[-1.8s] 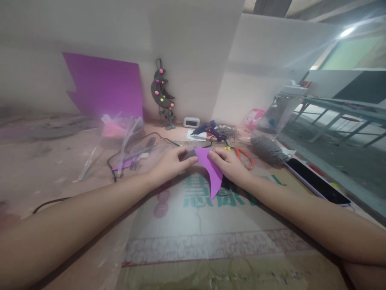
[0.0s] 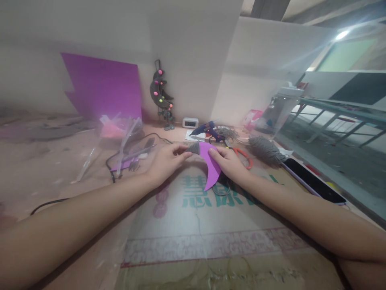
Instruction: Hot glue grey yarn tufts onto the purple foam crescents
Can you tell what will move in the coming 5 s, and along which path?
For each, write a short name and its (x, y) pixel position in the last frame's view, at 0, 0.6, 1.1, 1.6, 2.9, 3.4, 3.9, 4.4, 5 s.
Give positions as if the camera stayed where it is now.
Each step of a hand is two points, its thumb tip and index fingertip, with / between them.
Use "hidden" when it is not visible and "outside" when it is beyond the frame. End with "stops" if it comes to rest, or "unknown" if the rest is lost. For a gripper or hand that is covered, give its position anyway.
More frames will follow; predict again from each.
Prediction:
purple foam crescent: (211, 162) (211, 162) (209, 146) (207, 161) (195, 131) (203, 142) (211, 153) (213, 152) (200, 139)
blue hot glue gun: (205, 129) (205, 129) (205, 129) (205, 129) (205, 129) (205, 129) (205, 129) (205, 125) (226, 124)
grey yarn strand: (222, 187) (222, 187) (222, 187) (220, 185) (220, 180) (222, 211) stops
left hand: (191, 153)/(192, 152) (188, 152)/(192, 153) (184, 142)/(183, 148) (186, 145)/(189, 157) (179, 140)/(177, 149) unknown
right hand: (208, 150)/(208, 159) (209, 149)/(208, 158) (209, 153)/(210, 151) (217, 157)/(213, 158) (248, 174)/(228, 174) unknown

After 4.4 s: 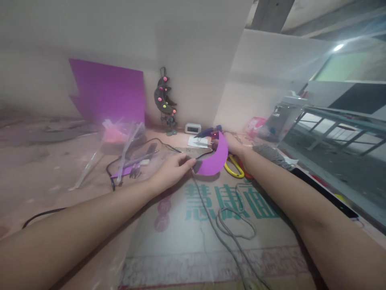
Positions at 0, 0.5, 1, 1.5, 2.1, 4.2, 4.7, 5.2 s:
purple foam crescent: (217, 160) (204, 147) (206, 149) (206, 151) (207, 151) stops
blue hot glue gun: (210, 133) (229, 137) (219, 176) (216, 179) (216, 178) (220, 176) (221, 175) (223, 174)
left hand: (195, 160)/(193, 170) (186, 150)/(186, 161) (188, 152)/(186, 163) (188, 153)/(186, 164) (188, 153)/(186, 164) stops
right hand: (212, 142)/(214, 139) (232, 142)/(227, 142) (221, 172)/(221, 173) (218, 177)/(222, 178) (217, 177)/(228, 179) (216, 177)/(226, 177) unknown

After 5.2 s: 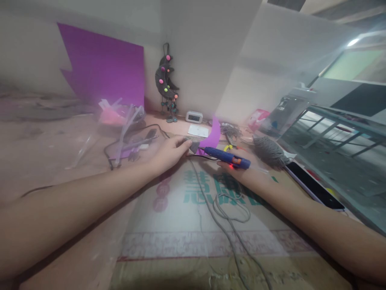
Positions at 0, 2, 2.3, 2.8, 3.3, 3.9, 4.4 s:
purple foam crescent: (211, 140) (211, 144) (214, 142) (217, 146) (216, 148) (195, 119) (200, 123)
blue hot glue gun: (227, 158) (240, 141) (250, 131) (224, 127) (206, 124) stops
grey yarn strand: (222, 209) (222, 209) (222, 209) (222, 209) (222, 209) (222, 209) (215, 201)
left hand: (191, 142)/(187, 153) (193, 142)/(188, 153) (193, 140)/(189, 150) (194, 143)/(189, 154) (196, 145)/(191, 155) (198, 146)/(195, 147) (196, 144)/(194, 150)
right hand: (218, 161)/(225, 164) (232, 148)/(232, 154) (245, 132)/(236, 142) unknown

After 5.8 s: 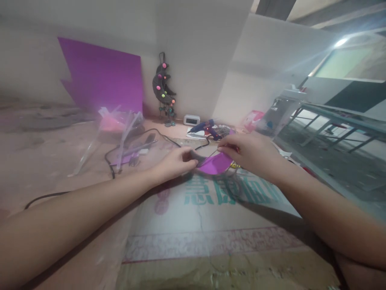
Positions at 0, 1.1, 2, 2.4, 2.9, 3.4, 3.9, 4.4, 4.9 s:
purple foam crescent: (215, 165) (218, 171) (216, 165) (217, 169) (210, 149) (215, 154) (213, 164) (212, 167) (214, 164)
grey yarn strand: (214, 153) (232, 149) (203, 157) (203, 157) (202, 152) (200, 148) (203, 153) stops
left hand: (197, 163)/(200, 162) (195, 162)/(197, 164) (197, 154)/(191, 162) (198, 155)/(192, 164) (193, 146)/(189, 154) (196, 149)/(190, 158) (195, 150)/(195, 146) (195, 152)/(197, 151) (194, 153)/(197, 153)
right hand: (222, 148)/(219, 150) (237, 152)/(240, 156) (208, 154)/(205, 156) (207, 157)/(206, 156) (219, 143)/(213, 147) (219, 145)/(212, 136) (207, 154)/(206, 157) (205, 156)/(205, 159) (206, 152)/(209, 157)

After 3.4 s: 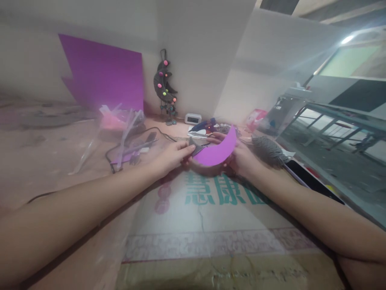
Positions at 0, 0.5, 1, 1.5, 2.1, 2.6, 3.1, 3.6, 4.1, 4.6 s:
purple foam crescent: (217, 153) (215, 163) (214, 167) (216, 164) (220, 165) (220, 165) (221, 163) (209, 146) (220, 143) (219, 142)
grey yarn strand: (202, 147) (205, 152) (205, 154) (206, 151) (207, 151) (207, 151) (208, 150) (180, 139) (195, 149) (202, 154)
left hand: (197, 147)/(191, 156) (197, 149)/(197, 144) (196, 151)/(199, 150) (196, 152)/(198, 151) (198, 158)/(203, 148) (199, 155)/(204, 152) (197, 153)/(201, 150) (189, 145)/(187, 137) (198, 149)/(197, 143) (197, 154)/(197, 155)
right hand: (221, 143)/(214, 135) (209, 153)/(207, 156) (206, 155)/(206, 158) (208, 151)/(210, 156) (209, 150)/(210, 154) (208, 151)/(209, 155) (211, 152)/(208, 150) (221, 143)/(218, 155) (225, 138)/(224, 149) (225, 138)/(224, 150)

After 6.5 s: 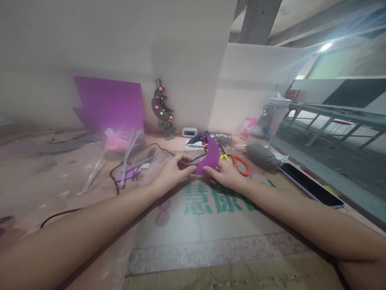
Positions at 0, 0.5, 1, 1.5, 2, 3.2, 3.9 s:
purple foam crescent: (210, 158) (209, 159) (208, 160) (207, 161) (207, 161) (212, 161) (208, 173)
left hand: (196, 168)/(193, 162) (196, 168)/(197, 167) (197, 170)/(196, 172) (195, 167)/(196, 173) (196, 169)/(197, 171) (191, 159)/(190, 163) (190, 159)/(189, 164)
right hand: (204, 167)/(207, 172) (204, 168)/(205, 172) (204, 171)/(201, 170) (203, 170)/(202, 170) (203, 170)/(202, 170) (205, 169)/(202, 167) (207, 176)/(204, 172)

